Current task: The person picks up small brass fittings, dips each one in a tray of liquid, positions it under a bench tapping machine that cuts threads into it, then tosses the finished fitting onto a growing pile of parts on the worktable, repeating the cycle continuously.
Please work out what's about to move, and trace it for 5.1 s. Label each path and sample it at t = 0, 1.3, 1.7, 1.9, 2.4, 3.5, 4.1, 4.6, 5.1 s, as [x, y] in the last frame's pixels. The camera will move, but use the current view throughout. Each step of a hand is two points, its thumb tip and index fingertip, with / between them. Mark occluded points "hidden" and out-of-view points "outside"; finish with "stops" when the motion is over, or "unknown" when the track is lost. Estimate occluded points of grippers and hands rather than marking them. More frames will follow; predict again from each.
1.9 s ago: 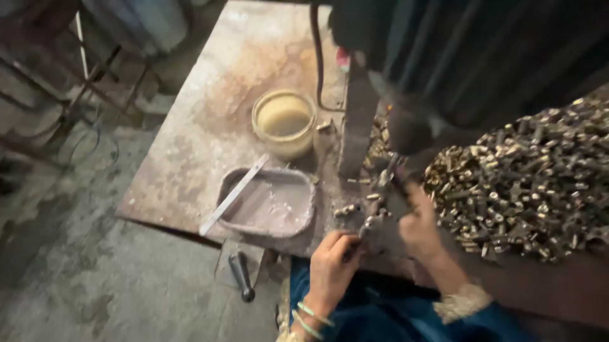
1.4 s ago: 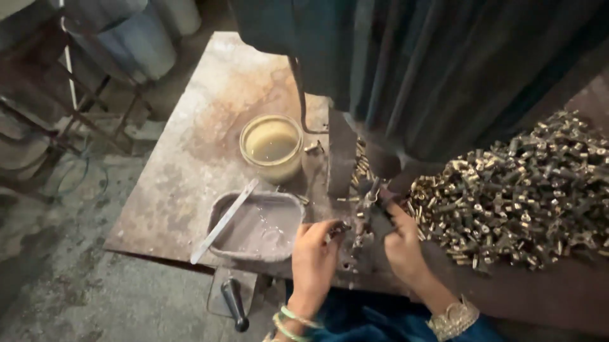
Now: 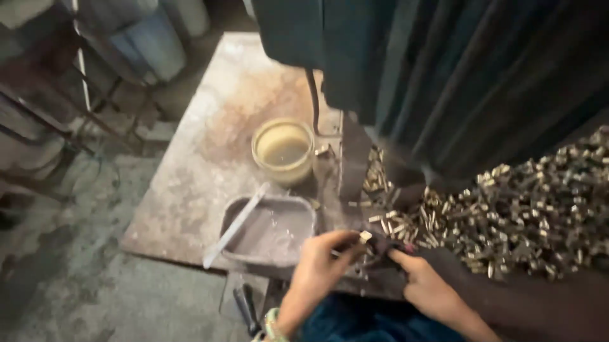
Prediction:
dark gripping pad: [388, 253] [406, 282] [391, 296] [403, 288] [393, 267] [399, 241] [393, 228] [397, 225] [402, 223]
brass fitting: [365, 238] [349, 245] stops
brass fitting: [369, 258] [369, 258] [369, 258] hidden hidden [388, 217] [372, 215] [373, 208] [376, 209]
brass fitting: hidden hidden hidden hidden hidden hidden hidden [404, 272] [363, 257]
left hand: [361, 248]/[360, 236] [381, 279]/[369, 247] [352, 252]/[410, 265] [338, 247]/[395, 243] [351, 260]/[372, 246] [387, 232]/[381, 210] [443, 257]/[444, 239] [395, 289]/[395, 272] [393, 233]/[392, 236]
right hand: [399, 285]/[378, 252] [407, 281]/[454, 233] [403, 299]/[388, 290] [412, 277]/[417, 249] [396, 271]/[399, 250] [391, 237]/[392, 218] [392, 226]/[393, 199] [391, 224]/[381, 205] [394, 227]/[377, 210]

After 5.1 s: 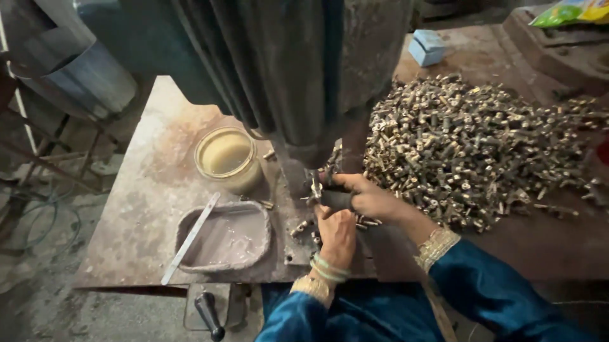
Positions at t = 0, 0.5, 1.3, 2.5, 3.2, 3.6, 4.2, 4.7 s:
dark gripping pad: [336, 199] [336, 202] [337, 210] [330, 205] [327, 204] [340, 208] [340, 216] [340, 249]
brass fitting: [300, 228] [300, 228] [300, 228] [300, 228] [286, 241] [279, 197] [275, 202] hidden
brass fitting: [315, 190] [316, 192] [328, 192] [320, 186] [321, 189] [327, 193] [332, 196] [319, 233]
small brass pin: hidden hidden [251, 242] [299, 250] hidden hidden hidden hidden
left hand: [342, 213]/[343, 215] [358, 271]/[361, 258] [248, 244]/[251, 236] [302, 251]/[291, 251] [292, 244]/[280, 230] [272, 205]/[248, 181] [263, 202]/[246, 195] [302, 241]/[301, 225]
right hand: [329, 203]/[313, 190] [327, 209]/[317, 191] [329, 206]/[322, 186] [336, 210]/[323, 184] [325, 208]/[310, 192] [331, 209]/[326, 187] [333, 216]/[324, 198] [343, 258]/[332, 244]

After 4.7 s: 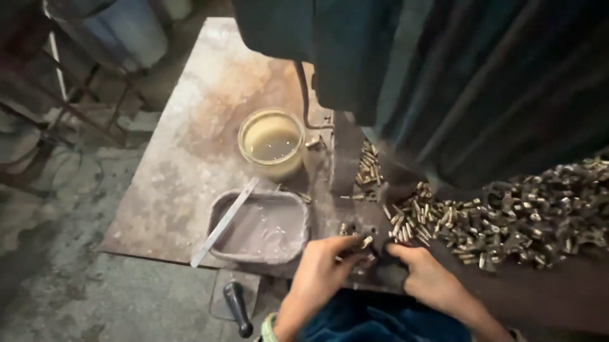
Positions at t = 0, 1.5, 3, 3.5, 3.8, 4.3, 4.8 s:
dark gripping pad: [390, 266] [395, 219] [403, 208] [398, 209] [392, 217] [399, 222] [385, 219]
brass fitting: [366, 242] [344, 231] stops
small brass pin: hidden hidden hidden hidden hidden [295, 241] [322, 247]
left hand: [361, 258]/[362, 239] [471, 226]/[462, 216] [368, 273]/[378, 247] [421, 269]/[422, 254] [333, 279]/[346, 260] [291, 245]/[295, 237] [317, 261]/[317, 255]
right hand: [392, 277]/[381, 258] [389, 218]/[382, 197] [394, 209]/[376, 190] [388, 206]/[374, 189] [396, 231]/[393, 207] [393, 229]/[381, 199] [390, 231]/[373, 209]

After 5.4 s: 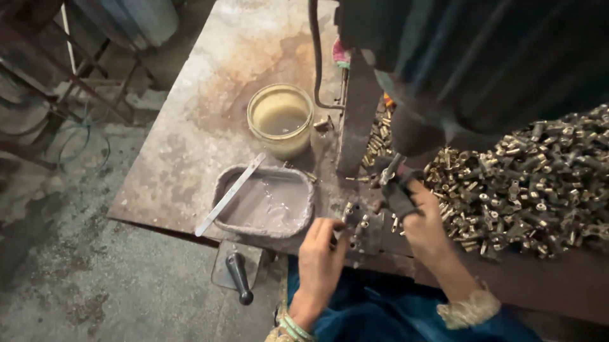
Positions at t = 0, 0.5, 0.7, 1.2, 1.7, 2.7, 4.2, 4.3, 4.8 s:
dark gripping pad: [399, 198] [395, 204] [399, 197] [400, 203] [392, 211] [380, 236] [406, 189] stops
brass fitting: [347, 211] [340, 210] [335, 215] [370, 190] [357, 184] hidden hidden hidden hidden
brass fitting: [386, 176] [383, 180] [385, 175] [388, 177] [381, 179] [345, 209] stops
brass fitting: [363, 225] [363, 225] [363, 225] [363, 225] [363, 225] [363, 225] [379, 180] stops
brass fitting: hidden hidden hidden hidden hidden hidden [415, 278] [401, 271] [358, 229]
left hand: [349, 237]/[344, 230] [346, 214]/[343, 205] [340, 224]/[333, 204] [362, 190]/[345, 155] [363, 192]/[351, 161] [296, 138]/[300, 125] [419, 286]/[414, 279] [397, 274]/[400, 264] [358, 243]/[354, 218]
right hand: [396, 206]/[383, 177] [389, 202]/[378, 179] [388, 194]/[380, 172] [389, 198]/[382, 178] [383, 210]/[380, 188] [396, 247]/[381, 218] [396, 186]/[383, 173] [393, 189]/[375, 176] [393, 191]/[374, 175]

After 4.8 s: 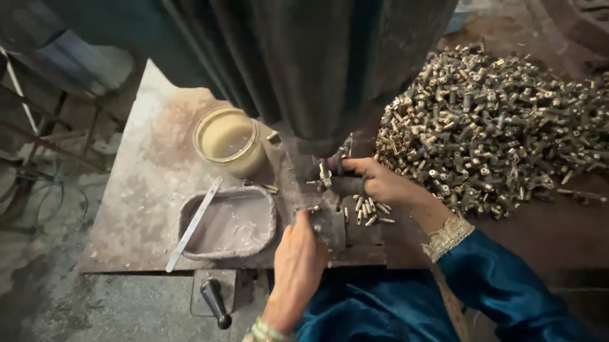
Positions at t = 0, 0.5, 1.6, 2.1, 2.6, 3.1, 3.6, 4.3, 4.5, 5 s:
dark gripping pad: [347, 184] [347, 186] [342, 196] [339, 197] [337, 196] [335, 195] [337, 196] [348, 209] [350, 205] [332, 231]
brass fitting: [312, 210] [312, 210] [312, 210] [312, 210] [310, 209] [300, 216] [303, 232] hidden hidden hidden
brass fitting: [324, 176] [323, 176] [313, 177] [315, 181] [318, 177] [317, 175] [321, 177] [323, 190] [332, 188] [307, 216]
brass fitting: [317, 229] [321, 226] [321, 226] [321, 226] [321, 226] [321, 226] [321, 226] [321, 226] [321, 226] [323, 207]
small brass pin: hidden hidden [267, 231] [302, 243] hidden hidden hidden hidden hidden hidden
left hand: [317, 243]/[309, 220] [359, 239]/[359, 212] [259, 243]/[261, 236] [304, 260]/[299, 246] [296, 229]/[291, 210] [301, 229]/[292, 214] [304, 236]/[296, 219] [313, 218]/[314, 199] [303, 223]/[303, 202] [217, 154]/[214, 140]
right hand: [335, 187]/[318, 175] [339, 195]/[322, 179] [349, 207]/[332, 180] [331, 198]/[326, 178] [328, 193]/[318, 180] [326, 193]/[316, 176] [329, 190]/[317, 179] [361, 220]/[350, 197] [356, 230]/[347, 210] [357, 245]/[334, 223]

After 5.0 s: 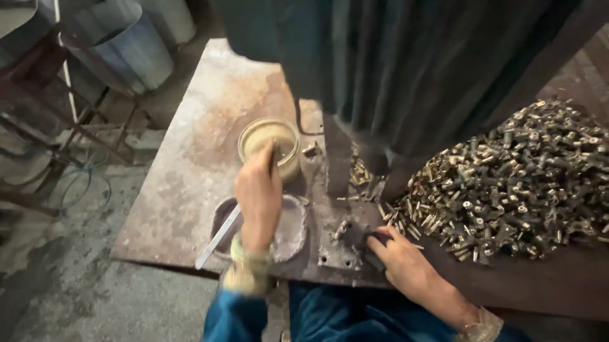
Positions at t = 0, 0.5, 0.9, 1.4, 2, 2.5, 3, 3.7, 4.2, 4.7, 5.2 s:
dark gripping pad: [367, 247] [384, 220] [378, 217] [383, 216] [373, 213] [380, 219] [390, 202] [382, 208] [387, 216] [378, 214] [382, 216]
brass fitting: [366, 222] [373, 200] [371, 192] [372, 194] [355, 185] [352, 196] [358, 194] [357, 193] [380, 192] [373, 192] [373, 193]
brass fitting: hidden hidden hidden hidden hidden [479, 251] [412, 276] [351, 244] stops
small brass pin: hidden hidden hidden hidden hidden hidden hidden hidden [291, 239] [281, 236] [337, 259]
left hand: [274, 157]/[273, 144] [376, 208]/[367, 190] [369, 203]/[360, 191] [374, 207]/[362, 188] [404, 269]/[402, 250] [481, 257]/[476, 242] [398, 272]/[396, 259] [416, 261]/[422, 248] [291, 248]/[295, 240] [283, 237]/[282, 230] [332, 270]/[328, 264]
right hand: [392, 264]/[370, 240] [379, 223]/[377, 197] [379, 223]/[374, 199] [384, 219]/[379, 192] [378, 216]/[376, 191] [384, 220]/[376, 192] [379, 205]/[362, 190] [373, 209]/[363, 192] [387, 218]/[381, 200] [374, 219]/[365, 199] [379, 221]/[369, 194]

